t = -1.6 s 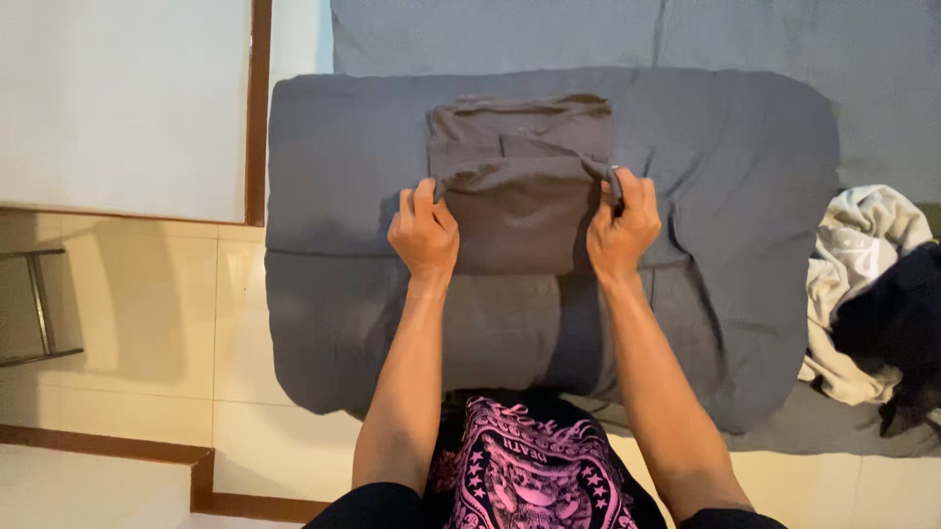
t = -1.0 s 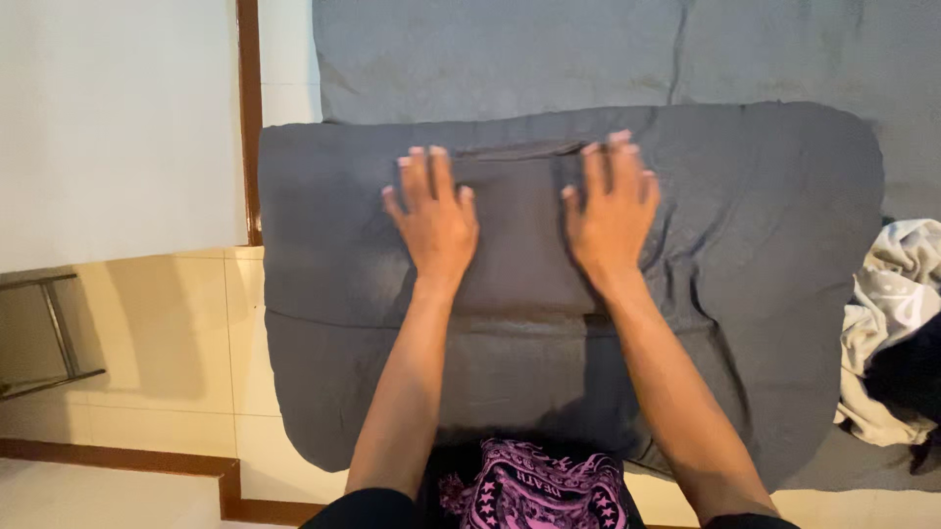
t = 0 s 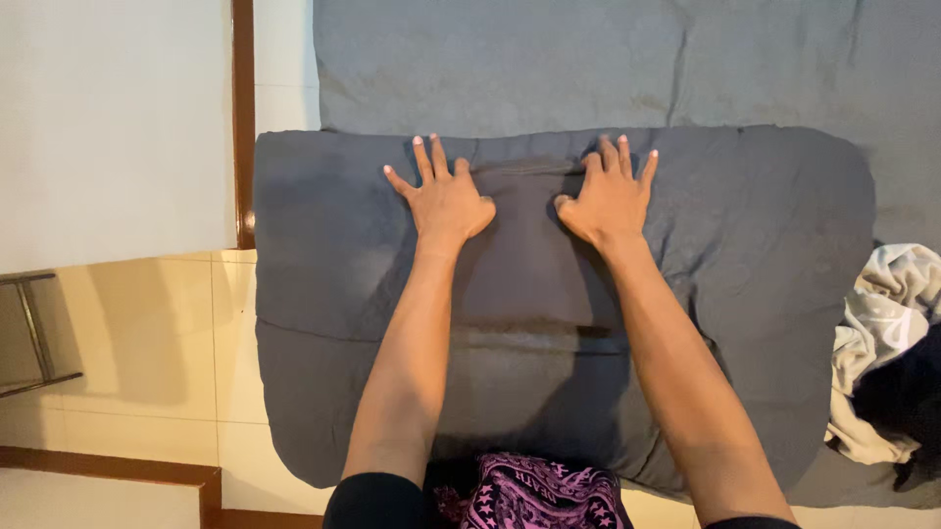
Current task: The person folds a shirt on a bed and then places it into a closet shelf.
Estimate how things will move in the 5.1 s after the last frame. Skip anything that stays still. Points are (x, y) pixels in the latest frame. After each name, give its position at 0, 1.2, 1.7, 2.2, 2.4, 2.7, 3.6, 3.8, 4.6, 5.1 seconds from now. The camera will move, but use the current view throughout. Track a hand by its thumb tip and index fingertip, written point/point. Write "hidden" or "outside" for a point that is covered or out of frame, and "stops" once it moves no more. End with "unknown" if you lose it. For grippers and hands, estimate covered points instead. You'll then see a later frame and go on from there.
dark gray T-shirt: (522, 247) (517, 309) (519, 329) (516, 325) (515, 333) (511, 332) (610, 467) outside outside outside
left hand: (477, 202)/(455, 166) (466, 398)/(467, 375) (524, 289)/(518, 248) (467, 279)/(453, 246) (449, 284)/(444, 264) (445, 289)/(434, 273) (547, 430)/(553, 427) (610, 495)/(627, 495) outside outside
right hand: (563, 199)/(591, 157) (596, 396)/(591, 370) (527, 285)/(523, 245) (559, 274)/(569, 232) (564, 288)/(575, 258) (573, 288)/(584, 264) (660, 498)/(684, 497) outside outside outside

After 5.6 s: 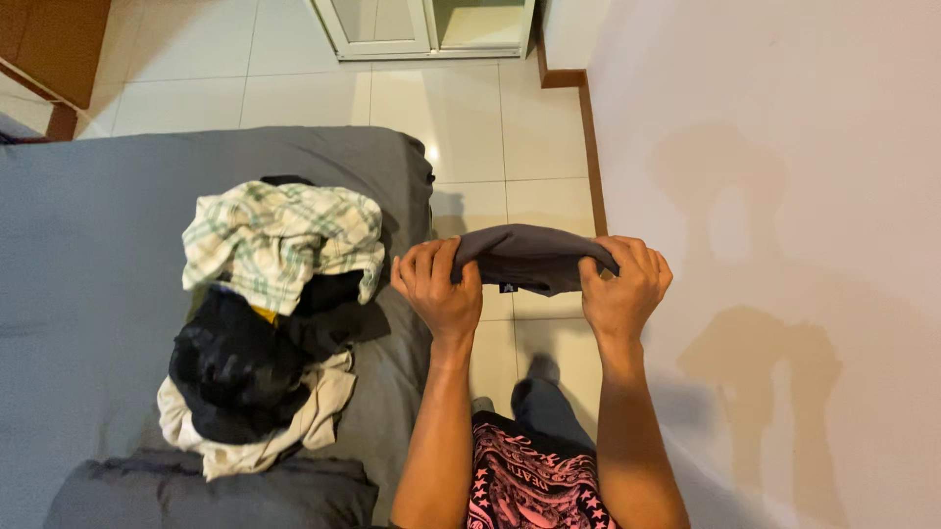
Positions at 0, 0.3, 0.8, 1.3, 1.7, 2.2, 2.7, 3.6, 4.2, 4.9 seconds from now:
dark gray T-shirt: (531, 259) (531, 253) (504, 252) (504, 246) (507, 243) (521, 233) (533, 193) (566, 211) (577, 205) (585, 182)
left hand: (464, 258)/(457, 242) (464, 256)/(456, 241) (438, 250)/(429, 237) (434, 240)/(425, 230) (435, 228)/(430, 219) (445, 209)/(440, 201) (455, 153)/(450, 141) (466, 117)/(430, 109) (490, 32)/(466, 32) (537, 17)/outside
right hand: (589, 256)/(593, 246) (587, 248)/(592, 239) (557, 249)/(562, 238) (554, 234)/(558, 230) (559, 230)/(564, 225) (572, 217)/(576, 212) (593, 175)/(601, 167) (626, 128)/(647, 119) (633, 61)/(651, 44) (617, 48)/(633, 6)

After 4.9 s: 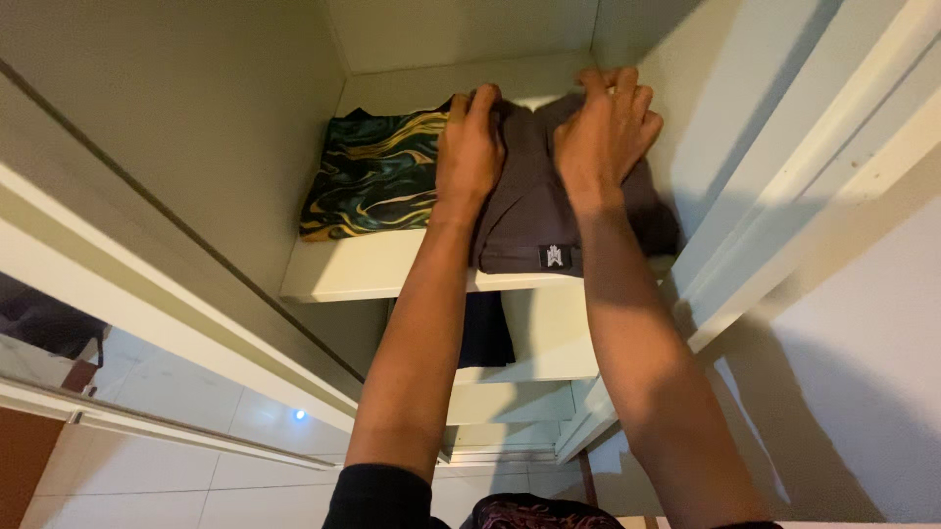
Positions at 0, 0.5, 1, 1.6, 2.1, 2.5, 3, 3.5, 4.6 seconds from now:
dark gray T-shirt: (556, 194) (565, 208) (598, 241) (598, 241) (598, 241) (598, 241) (598, 241) (598, 241) (502, 242)
green and yellow swirl-patterned shirt: (382, 170) (382, 170) (436, 168) (474, 151) (485, 156) (483, 154) (492, 161) (489, 151) (422, 101)
left hand: (492, 112)/(494, 85) (528, 189)/(511, 157) (481, 196)/(463, 160) (470, 194)/(457, 165) (486, 204)/(463, 175) (480, 184)/(451, 155) (478, 212)/(461, 175) (476, 204)/(465, 168) (527, 218)/(500, 196)
right hand: (580, 117)/(581, 76) (544, 168)/(563, 148) (496, 195)/(500, 164) (487, 192)/(489, 165) (507, 198)/(503, 162) (506, 191)/(497, 155) (500, 223)/(502, 194) (523, 202)/(499, 174) (544, 221)/(564, 181)

